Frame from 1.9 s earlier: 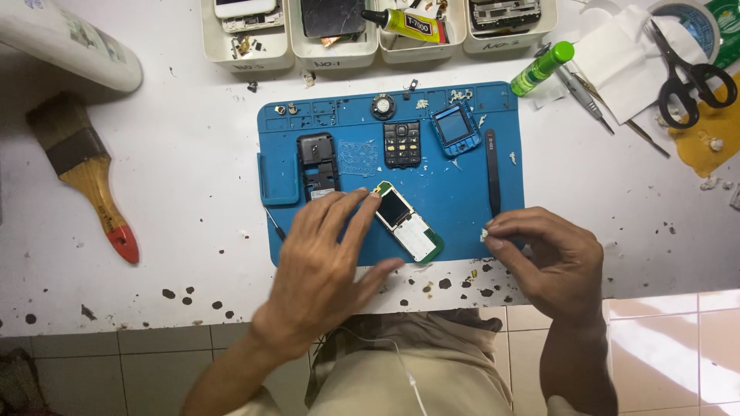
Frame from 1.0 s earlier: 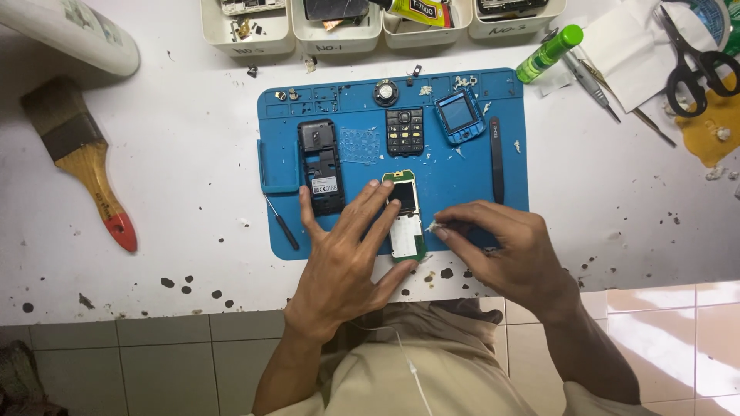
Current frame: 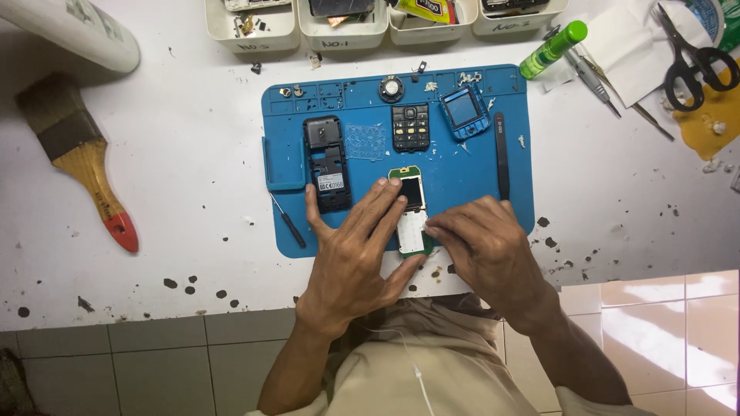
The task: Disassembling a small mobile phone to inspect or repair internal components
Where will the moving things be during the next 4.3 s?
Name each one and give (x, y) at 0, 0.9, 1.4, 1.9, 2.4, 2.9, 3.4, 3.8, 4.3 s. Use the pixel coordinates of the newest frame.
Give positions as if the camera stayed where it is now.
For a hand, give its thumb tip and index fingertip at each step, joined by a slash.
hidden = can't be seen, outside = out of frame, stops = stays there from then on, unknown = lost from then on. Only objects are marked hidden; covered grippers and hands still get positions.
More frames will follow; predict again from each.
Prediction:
small white tissue wad: (424, 229) (425, 217) (423, 213) (424, 227) (426, 235) (425, 228) stops
right hand: (425, 233)/(430, 221) (428, 227)/(436, 206) (427, 221)/(433, 194) (428, 235)/(431, 209) (429, 240)/(429, 218) (427, 236)/(430, 212) (428, 228)/(431, 204) stops

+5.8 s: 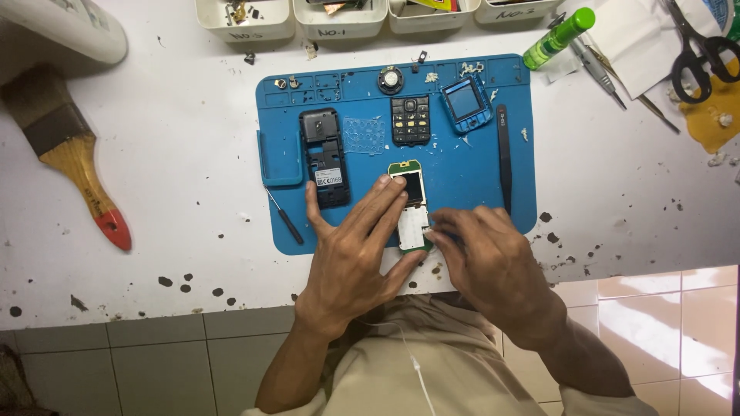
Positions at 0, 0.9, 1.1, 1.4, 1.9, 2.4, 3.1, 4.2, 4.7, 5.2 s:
small white tissue wad: (425, 231) (425, 237) (422, 226) (420, 222) (423, 240) (471, 235) (473, 244) (489, 232) (454, 211) (443, 208)
left hand: (425, 248)/(408, 196) (426, 249)/(408, 196) (426, 251)/(407, 196) (426, 249)/(408, 196) (425, 253)/(409, 196) (429, 260)/(409, 196) (377, 234)/(390, 194) (398, 194)/(402, 188) (404, 215)/(410, 195) (394, 210)/(408, 193)
right hand: (430, 239)/(433, 219) (430, 244)/(430, 222) (426, 233)/(426, 215) (423, 228)/(423, 208) (426, 245)/(425, 226) (479, 243)/(479, 231) (484, 247)/(478, 236) (489, 245)/(497, 220) (464, 224)/(458, 212) (465, 225)/(444, 208)

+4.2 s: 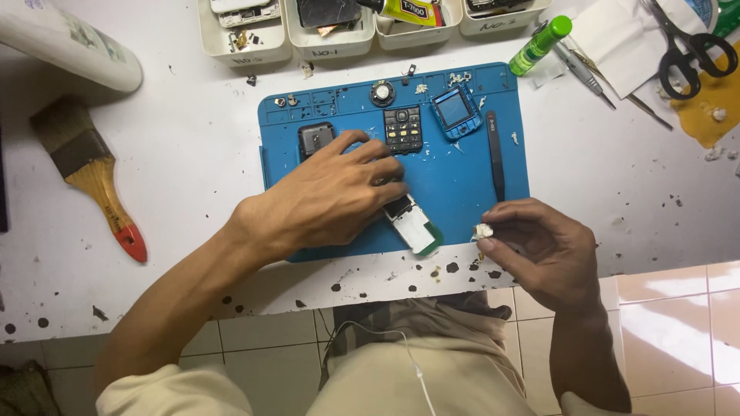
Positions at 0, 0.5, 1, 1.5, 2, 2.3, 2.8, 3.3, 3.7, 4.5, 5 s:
small white tissue wad: (482, 232) (447, 214) (437, 211) (424, 206) (430, 208) (427, 205) (436, 211) (434, 208) (429, 205) (429, 207) (438, 210)
left hand: (390, 199)/(396, 193) (396, 219)/(402, 199) (388, 215)/(400, 198) stops
right hand: (482, 245)/(489, 220) (457, 226)/(450, 215) (459, 227)/(437, 211) (439, 220)/(423, 206) (445, 222)/(431, 208) (436, 216)/(425, 206) (444, 218)/(429, 201) (438, 213)/(431, 197) (432, 208)/(422, 191) (430, 212)/(427, 199) (442, 217)/(439, 202)

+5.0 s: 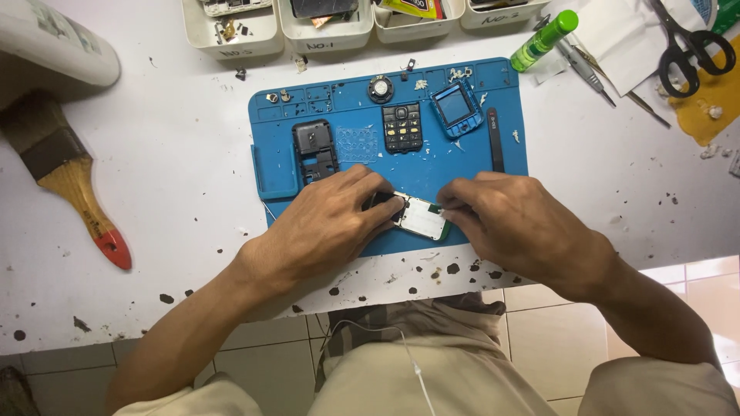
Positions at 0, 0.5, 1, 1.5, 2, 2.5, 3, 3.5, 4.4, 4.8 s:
small white tissue wad: (441, 211) (451, 217) (462, 219) (446, 221) (445, 223) (457, 210) (443, 213) (420, 205) (430, 207) (431, 208)
right hand: (445, 219)/(442, 203) (456, 226)/(453, 205) (468, 226)/(461, 212) (449, 234)/(447, 218) (448, 237)/(444, 219) (460, 222)/(460, 199) (445, 222)/(441, 204) (425, 212)/(417, 196) (435, 214)/(427, 199) (435, 213)/(425, 197)

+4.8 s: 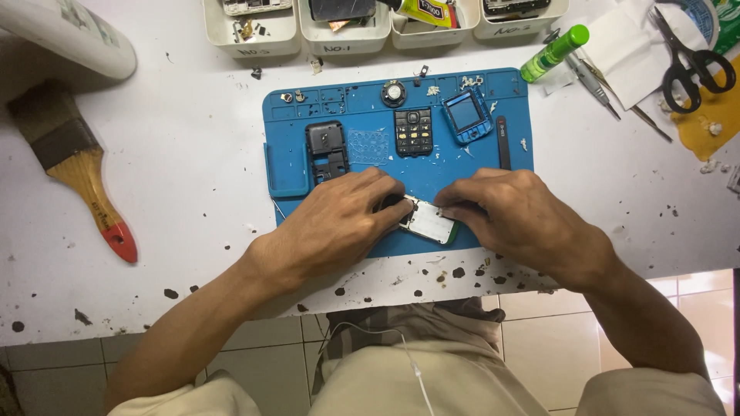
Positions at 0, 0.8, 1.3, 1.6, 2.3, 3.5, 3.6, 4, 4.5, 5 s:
small white tissue wad: (441, 211) (456, 198) (436, 202) (439, 203) hidden (435, 200) (434, 201) (431, 201) (437, 192) (444, 181)
left hand: (395, 215)/(411, 203) (405, 228)/(405, 207) stops
right hand: (445, 217)/(435, 201) (455, 210)/(452, 186) (440, 206)/(431, 192) (442, 204)/(430, 191) (441, 199)/(428, 201) (441, 199)/(429, 178) (436, 201)/(426, 178) (430, 204)/(421, 181) (429, 202)/(419, 186) (448, 191)/(438, 168)

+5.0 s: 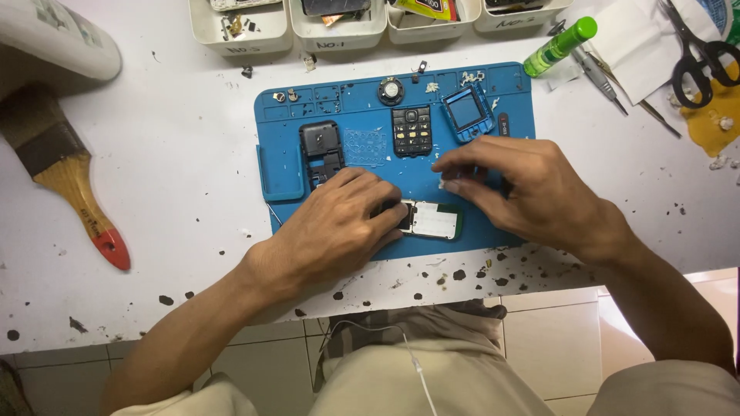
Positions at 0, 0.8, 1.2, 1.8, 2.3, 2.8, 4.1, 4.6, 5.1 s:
right hand: (448, 194)/(437, 171) (455, 226)/(439, 212) (453, 218)/(436, 204) (444, 214)/(428, 201) (450, 215)/(436, 200) (465, 214)/(446, 198) (449, 208)/(431, 198) stops

